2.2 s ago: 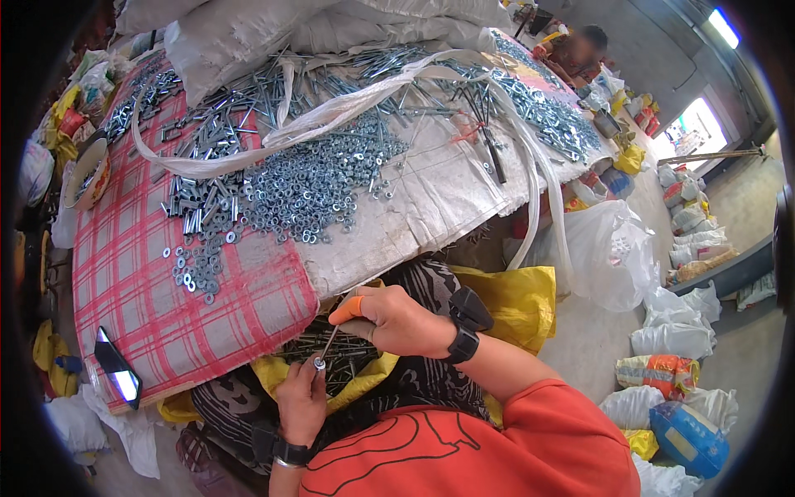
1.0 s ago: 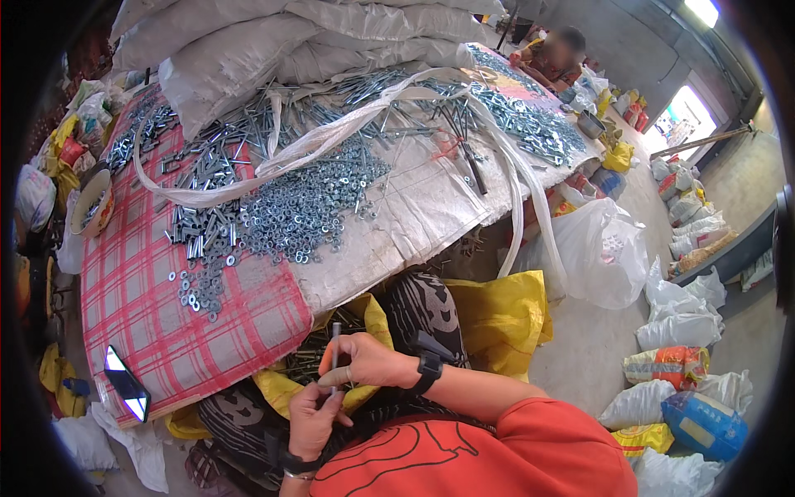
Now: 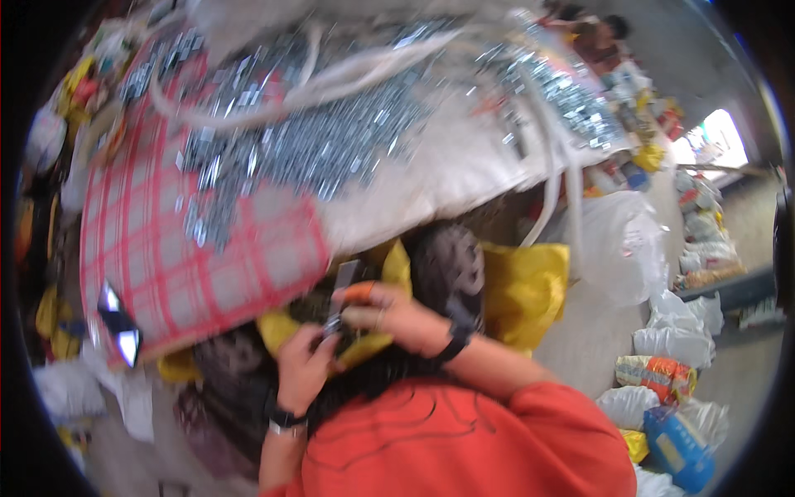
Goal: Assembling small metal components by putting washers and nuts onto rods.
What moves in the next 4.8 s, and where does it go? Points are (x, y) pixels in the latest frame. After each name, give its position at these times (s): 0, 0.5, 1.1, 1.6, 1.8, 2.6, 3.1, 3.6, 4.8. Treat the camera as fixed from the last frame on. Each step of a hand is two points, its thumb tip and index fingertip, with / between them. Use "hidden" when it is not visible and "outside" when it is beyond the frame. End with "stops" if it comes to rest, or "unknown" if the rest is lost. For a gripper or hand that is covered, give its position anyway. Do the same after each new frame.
yellow sack of assembled bolts: (329, 311) (329, 311) (329, 311) (329, 311) (329, 311) (357, 338) (352, 326) (349, 317) (340, 312)
left hand: (330, 338)/(330, 337) (226, 398)/(233, 390) (256, 408)/(266, 399) (236, 424)/(245, 422) (246, 372)/(240, 360) (315, 380)/(316, 362) (307, 365)/(305, 346) (295, 344)/(283, 337) (296, 437)/(285, 383)
right hand: (348, 316)/(336, 307) (364, 318)/(358, 292) (364, 326)/(356, 299) (356, 329)/(337, 306) (348, 324)/(336, 320) (421, 339)/(415, 333) (420, 330)/(413, 317) (415, 258)/(415, 252) (346, 416)/(324, 409)

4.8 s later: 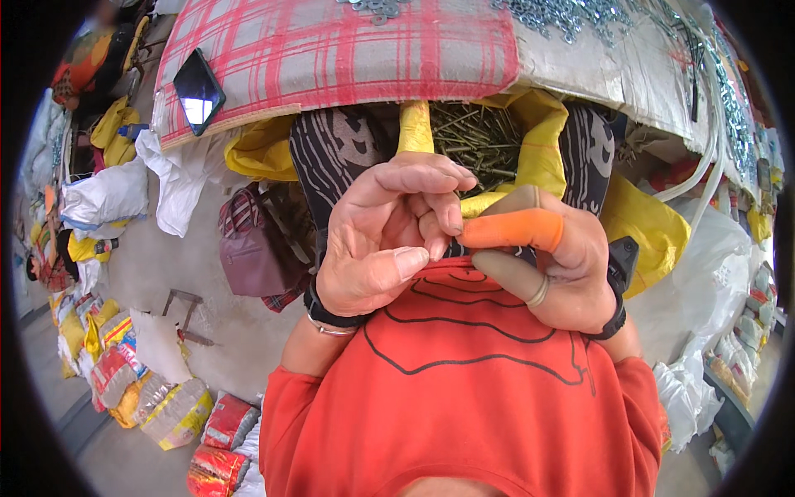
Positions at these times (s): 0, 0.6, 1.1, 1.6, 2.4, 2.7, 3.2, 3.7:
left hand: (415, 262)/(443, 176) (501, 272)/(521, 230) (492, 248)/(501, 206) (492, 244)/(464, 219) (485, 223)/(494, 121) (486, 226)/(500, 101) (504, 249)/(444, 82) (508, 237)/(463, 112)
right hand: (479, 260)/(471, 235) (523, 292)/(527, 263) (519, 276)/(532, 249) (517, 253)/(540, 236) (532, 246)/(534, 227) (531, 246)/(534, 226) (520, 265)/(521, 236) (524, 241)/(523, 220)

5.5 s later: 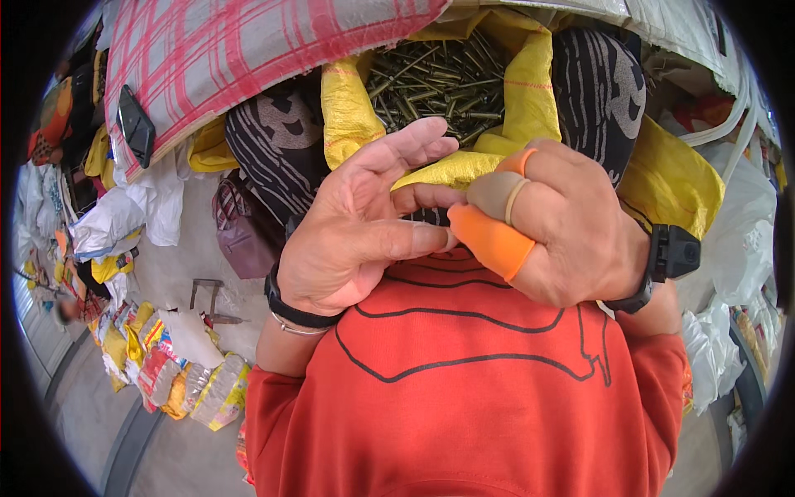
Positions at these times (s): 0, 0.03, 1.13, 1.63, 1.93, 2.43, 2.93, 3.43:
left hand: (431, 244)/(437, 128) (433, 244)/(437, 128) (433, 230)/(422, 118) (438, 225)/(436, 132) (436, 224)/(437, 134) (393, 224)/(233, 111) (412, 252)/(307, 156) (406, 192)/(299, 67)
right hand: (487, 237)/(470, 217) (485, 234)/(468, 215) (481, 223)/(473, 211) (489, 237)/(477, 223) (502, 221)/(476, 196) (495, 215)/(473, 199) (477, 257)/(471, 235) (465, 215)/(466, 212)

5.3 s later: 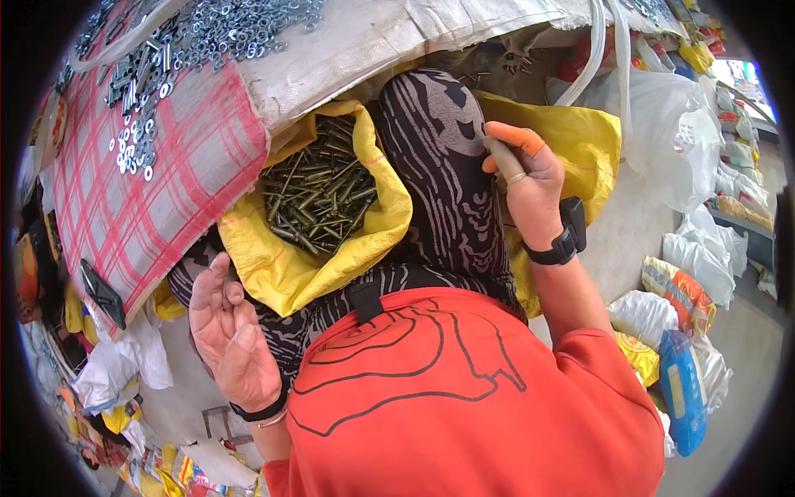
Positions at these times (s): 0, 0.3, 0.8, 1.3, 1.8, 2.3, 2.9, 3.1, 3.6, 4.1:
crumpled yellow woven sack: (565, 162) (565, 162) (547, 174) (528, 172) (559, 161) (539, 164) (568, 185) (563, 192) (562, 185) (562, 185)
left hand: (251, 330)/(208, 263) (252, 349)/(213, 245) (248, 294)/(227, 248) (241, 274)/(230, 248) (186, 278)/(179, 263) (217, 284)/(208, 269) (229, 252)/(218, 244) (230, 260)/(220, 254) (256, 337)/(251, 324) (284, 368)/(281, 357)
right hand: (489, 151)/(490, 130) (520, 157)/(521, 135) (511, 193)/(510, 182) (516, 171)/(515, 167) (483, 169)/(478, 145) (482, 174)/(488, 183) (500, 193)/(496, 184) (483, 189)/(481, 184) (532, 325)/(524, 314) (565, 395)/(558, 383)

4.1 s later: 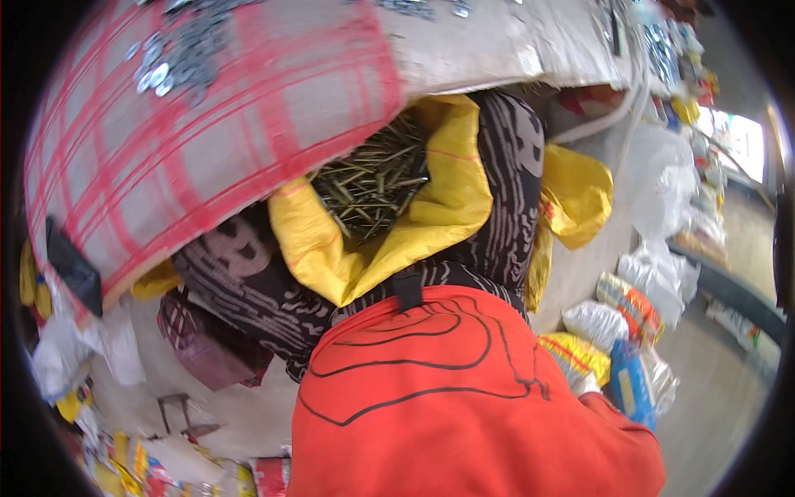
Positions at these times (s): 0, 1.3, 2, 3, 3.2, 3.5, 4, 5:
left hand: (266, 363)/(261, 350) (228, 351)/(232, 344) (266, 375)/(269, 368) (363, 293)/(358, 283) (356, 300)/(354, 287) (330, 326)/(363, 303) (335, 316)/(325, 304) (293, 260)/(275, 257)
right hand: (535, 382)/(528, 371) (554, 372)/(558, 372) (450, 224)/(436, 215) (364, 259)/(353, 241) (378, 255)/(363, 238) (495, 291)/(484, 275) (507, 189)/(500, 182) (485, 263)/(474, 263)

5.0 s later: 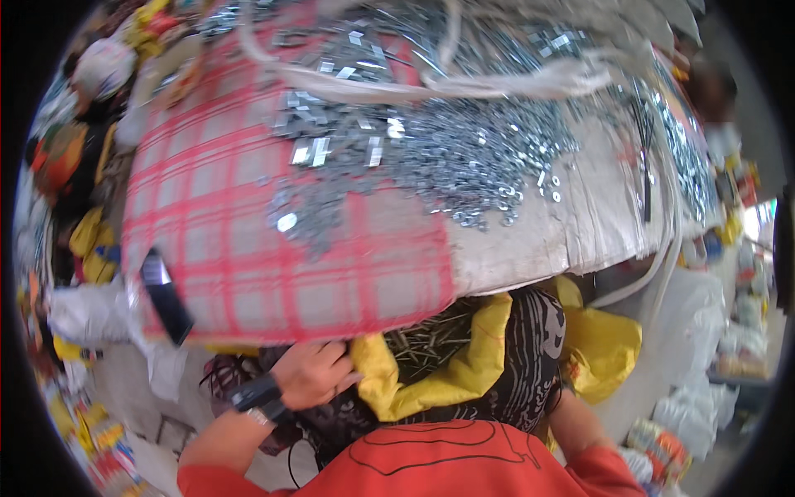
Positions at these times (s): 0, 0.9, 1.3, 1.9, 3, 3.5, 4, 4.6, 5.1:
long white woven strap: (484, 86) (484, 86) (484, 86) (484, 86) (484, 86) (484, 86) (533, 98) (491, 38) (498, 47)
left hand: (359, 379)/(346, 372) (406, 436)/(405, 434) (383, 433)/(378, 426) (268, 386)/(274, 363) (209, 395)/(210, 402) (381, 459)/(394, 435) (546, 134)/(540, 110) (476, 30)/(468, 7) (480, 55)/(469, 24)
right hand: (514, 417)/(505, 415) (534, 454)/(526, 454) outside outside outside (625, 245)/(607, 224) (600, 174)/(607, 155) (585, 177)/(597, 155) (532, 56)/(528, 48)

